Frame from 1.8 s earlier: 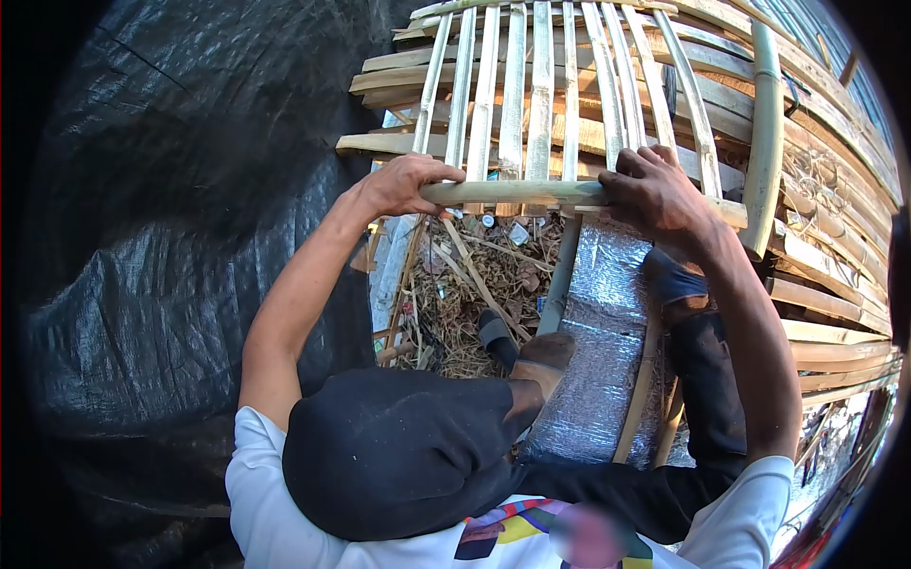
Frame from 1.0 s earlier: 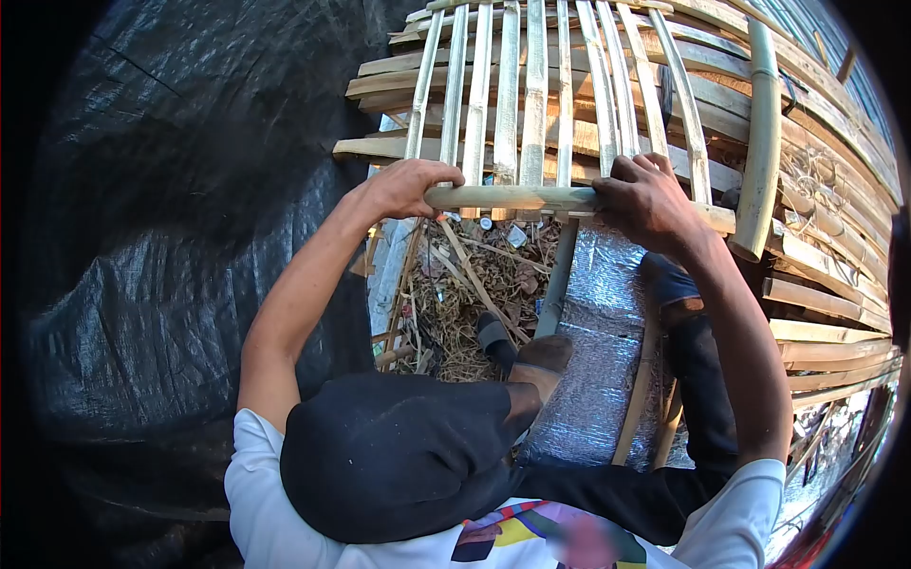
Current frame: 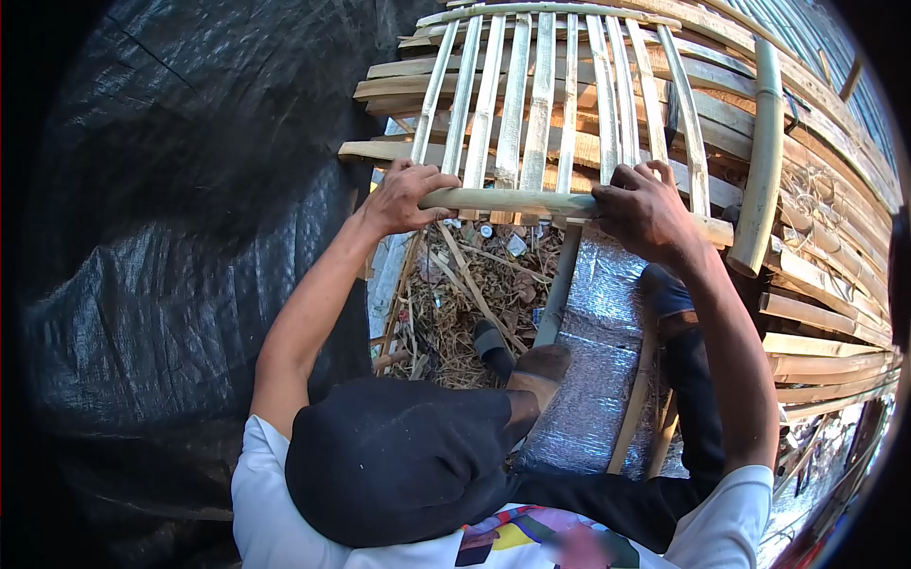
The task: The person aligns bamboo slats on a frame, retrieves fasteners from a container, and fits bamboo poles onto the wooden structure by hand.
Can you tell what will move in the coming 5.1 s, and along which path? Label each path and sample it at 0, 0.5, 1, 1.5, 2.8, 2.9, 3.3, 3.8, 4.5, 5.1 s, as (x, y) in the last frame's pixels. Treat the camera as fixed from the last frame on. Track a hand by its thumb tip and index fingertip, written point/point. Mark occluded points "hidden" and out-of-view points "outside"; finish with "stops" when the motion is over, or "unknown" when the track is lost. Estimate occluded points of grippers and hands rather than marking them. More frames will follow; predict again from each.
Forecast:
slatted bamboo panel: (558, 102) (556, 103) (589, 116) (664, 127) (643, 132) (641, 134) (643, 132) (644, 133) (633, 133) (616, 125)
left hand: (450, 226)/(452, 189) (412, 193)/(410, 192) (416, 219)/(423, 213) (518, 196)/(516, 190) (556, 229)/(530, 191) (552, 225)/(528, 187) (556, 210)/(527, 201) (558, 211)/(528, 201) (452, 223)/(476, 225) (515, 223)/(513, 217)
right hand: (602, 224)/(601, 204) (621, 237)/(617, 212) (648, 283)/(646, 244) (694, 276)/(699, 246) (580, 259)/(584, 239) (581, 260)/(583, 239) (579, 257)/(584, 235) (581, 259)/(584, 234) (563, 253)/(567, 230) (575, 267)/(587, 242)

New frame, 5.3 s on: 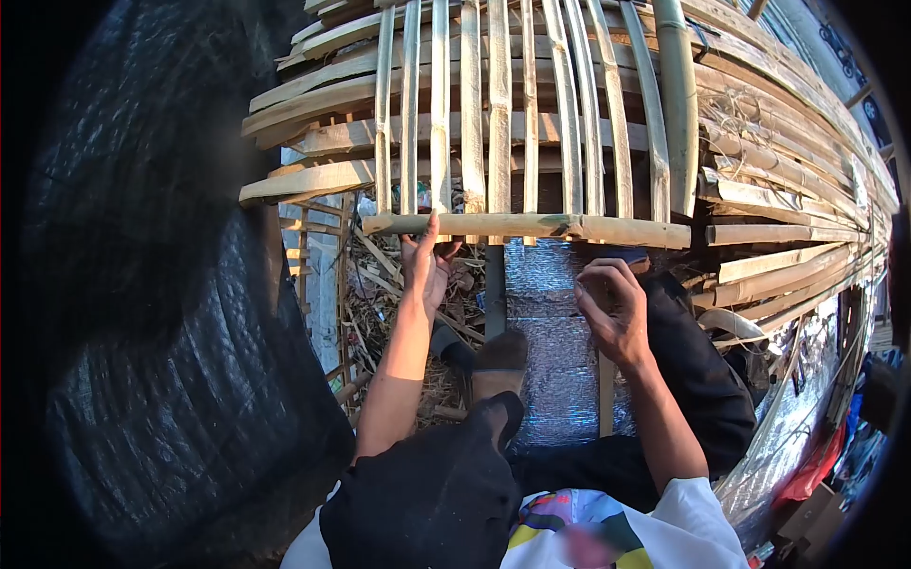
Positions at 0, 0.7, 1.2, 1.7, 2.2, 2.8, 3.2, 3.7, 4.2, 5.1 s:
slatted bamboo panel: (515, 102) (529, 97) (524, 93) (510, 78) (522, 82) (508, 36) (499, 36) (502, 35) (501, 35) (530, 39)
left hand: (431, 222)/(428, 216) (401, 197)/(382, 189) (408, 200)/(401, 198) (403, 180)/(400, 180) (377, 192)/(370, 186) (414, 138)/(395, 135) (423, 113)/(417, 133) (417, 114)/(420, 137) (415, 113)/(407, 135) (406, 119)/(399, 137)
right hand: (580, 293)/(585, 279) (618, 251)/(606, 243) (579, 210)/(572, 214) (565, 190)/(558, 195) (556, 204)/(550, 209) (574, 127)/(569, 132) (562, 114)/(558, 134) (564, 118)/(561, 145) (563, 122)/(562, 142) (655, 332)/(652, 317)

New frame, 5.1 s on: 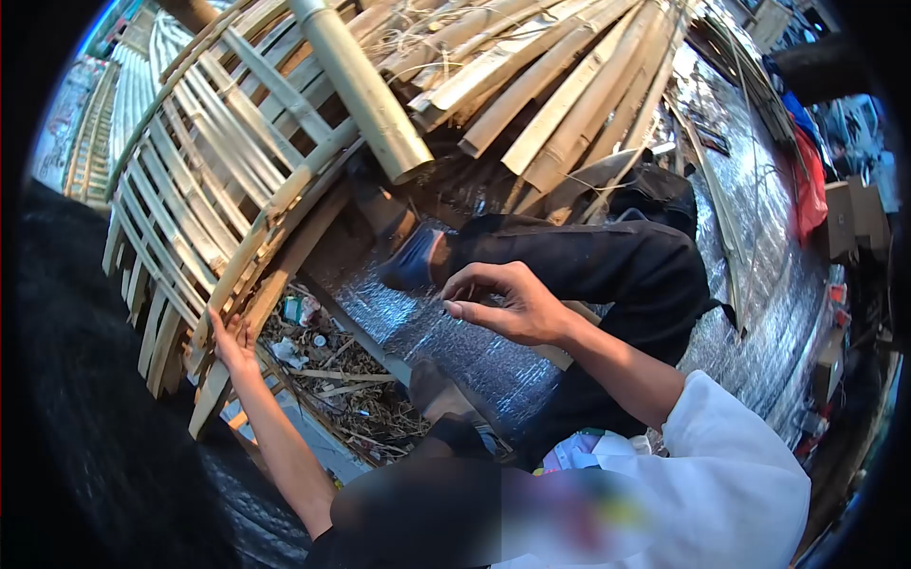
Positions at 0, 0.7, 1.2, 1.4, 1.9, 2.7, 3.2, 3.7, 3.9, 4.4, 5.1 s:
slatted bamboo panel: (206, 178) (204, 160) stops
clear plastic nail container: hidden (656, 240) (656, 240) (656, 240) (656, 240) (642, 250) (643, 251) (637, 255) (626, 264) stops
bunch of small nails: hidden hidden hidden hidden hidden hidden (635, 235) (630, 253) (627, 255) (623, 259) (692, 204)
left hand: (209, 306)/(223, 314) (209, 430)/(204, 423) (627, 214)/(630, 199) (647, 249)/(651, 242) (627, 240)/(621, 237) (617, 248)/(617, 240) (622, 238)/(622, 237) (620, 260)/(621, 245) (615, 267)/(620, 256) (601, 250)/(616, 262) (684, 206)/(693, 204)
right hand: (452, 311)/(446, 296) (661, 341)/(679, 315) stops

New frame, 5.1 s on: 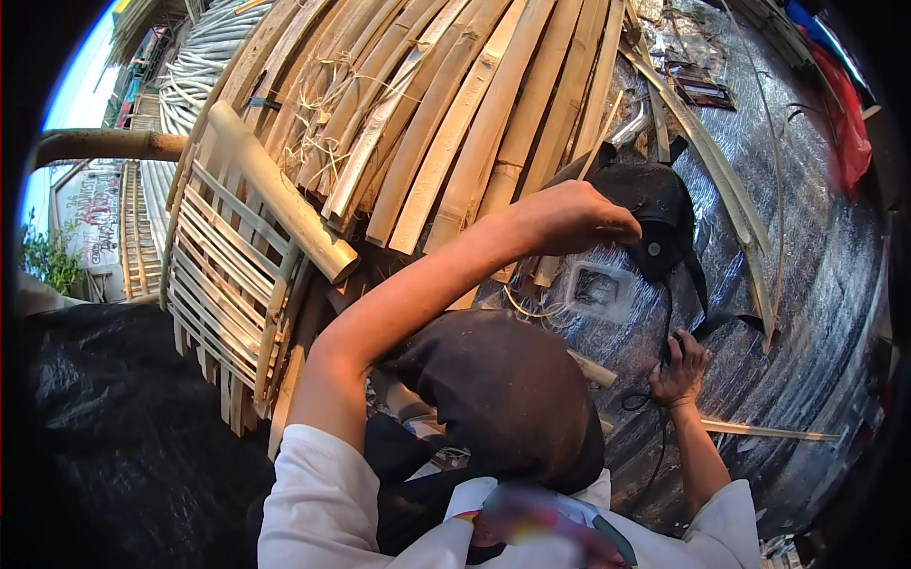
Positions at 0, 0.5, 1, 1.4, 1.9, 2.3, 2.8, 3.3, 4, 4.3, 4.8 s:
bunch of small nails: (635, 235) (243, 270) hidden hidden hidden hidden hidden hidden hidden hidden hidden
wide split bamboo slat: (477, 156) (477, 156) (503, 171) (491, 124) (500, 68) stops
left hand: (621, 241)/(637, 233) (248, 273)/(243, 259) (246, 401)/(241, 392) (280, 439)/(277, 433) (279, 446)/(275, 441) (291, 448)/(286, 444) (305, 442)/(301, 436) (305, 445)/(301, 440) (299, 443)/(296, 438) (300, 441)/(297, 435) (301, 448)/(298, 444)
right hand: (659, 370)/(673, 337) (657, 369)/(672, 338) (464, 337)/(436, 328) (446, 301)/(442, 293) (441, 230)/(439, 221) (424, 248)/(409, 242) (376, 221)/(363, 218) (345, 238)/(327, 229) (349, 177)/(343, 167) (376, 240)/(365, 229) (403, 215)/(399, 212)

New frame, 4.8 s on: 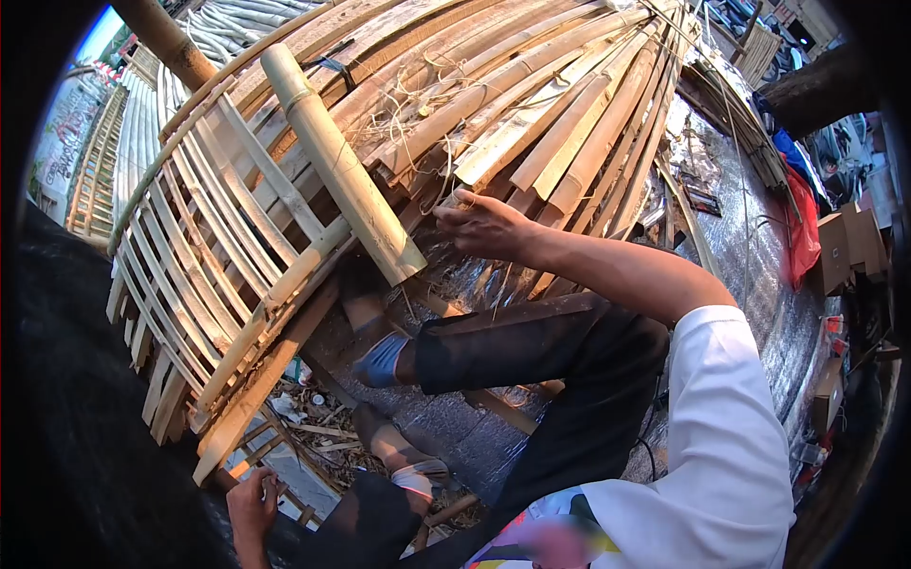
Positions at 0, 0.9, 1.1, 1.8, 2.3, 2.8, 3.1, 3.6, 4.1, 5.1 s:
dark machete: hidden hidden hidden (573, 270) (580, 248) (580, 244) (593, 228) (582, 269) (582, 269) hidden
left hand: (272, 482)/(268, 477) (279, 479)/(275, 473) (280, 482)/(276, 477) (277, 491)/(275, 486) (278, 490)/(275, 485) (276, 493)/(274, 488) (276, 493)/(272, 489) (278, 488)/(269, 479) (258, 486)/(257, 476) (188, 386)/(190, 388)
right hand: (469, 239)/(463, 235) (511, 295)/(497, 283) (520, 311)/(505, 295) (536, 344)/(516, 332) (533, 312)/(521, 298) (537, 310)/(518, 301) (551, 279)/(534, 272) (610, 246)/(612, 222) (594, 245)/(586, 227) (367, 251)/(381, 210)

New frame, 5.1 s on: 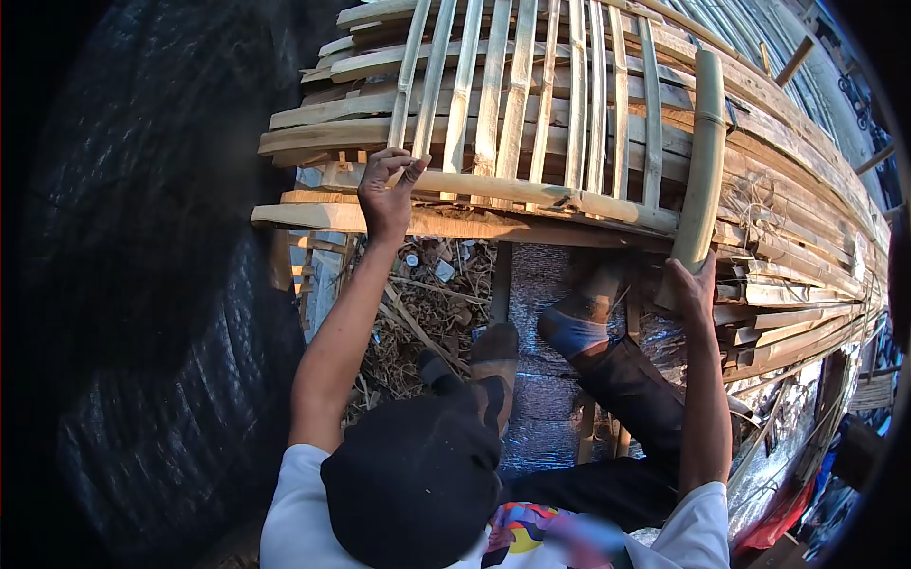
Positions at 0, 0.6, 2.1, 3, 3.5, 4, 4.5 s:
slatted bamboo panel: (532, 88) (533, 93) (553, 109) stops
short thick bamboo tube: (703, 174) (689, 132) (644, 221) (498, 180) (479, 170) (477, 174) (479, 163)
left hand: (420, 158)/(410, 158) (406, 166)/(400, 164) (453, 194)/(447, 189) (462, 204)/(457, 197) stops
right hand: (671, 260)/(693, 245) (640, 266)/(669, 234) (594, 351)/(621, 321) (542, 352)/(568, 292) (522, 334)/(543, 266) stops

